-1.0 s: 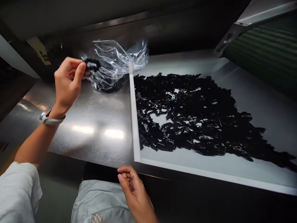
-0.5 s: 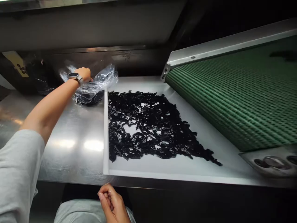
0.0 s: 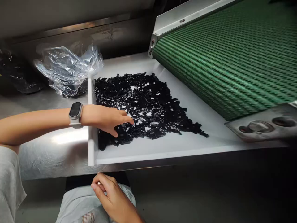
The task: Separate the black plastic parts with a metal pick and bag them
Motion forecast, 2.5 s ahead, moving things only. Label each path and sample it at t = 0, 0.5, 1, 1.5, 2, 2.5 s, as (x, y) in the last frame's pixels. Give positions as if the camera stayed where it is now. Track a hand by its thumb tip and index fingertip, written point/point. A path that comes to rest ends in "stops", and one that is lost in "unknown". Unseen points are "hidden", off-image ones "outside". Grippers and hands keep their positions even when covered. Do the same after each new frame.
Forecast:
thin metal pick: (99, 183) (98, 188) (96, 190) (102, 186) (115, 175) hidden
curved black plastic part: hidden (120, 120) (116, 123) (113, 130) (67, 166) (58, 162)
left hand: (116, 135)/(130, 125) (112, 123)/(115, 122) (113, 125)/(117, 127) (113, 141)/(115, 148) (80, 171)/(86, 174) (58, 164)/(70, 153)
right hand: (92, 184)/(93, 192) (93, 189)/(94, 196) (91, 191)/(92, 200) (105, 189)/(108, 199) (91, 170)/(95, 170) unknown

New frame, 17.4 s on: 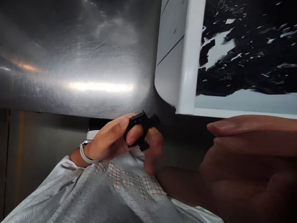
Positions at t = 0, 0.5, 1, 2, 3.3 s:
thin metal pick: hidden (211, 125) (219, 120) hidden (208, 122)
curved black plastic part: (141, 126) (150, 138) (155, 138) (153, 141) (157, 141)
left hand: (124, 115)/(129, 142) (140, 121)/(131, 150) (135, 121)/(131, 149) (150, 126)/(138, 152) (159, 130)/(141, 154)

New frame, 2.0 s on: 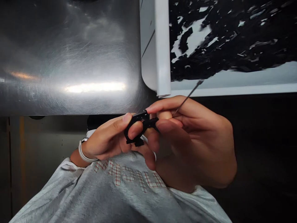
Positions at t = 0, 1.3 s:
left hand: (134, 111)/(129, 139) (143, 113)/(132, 141)

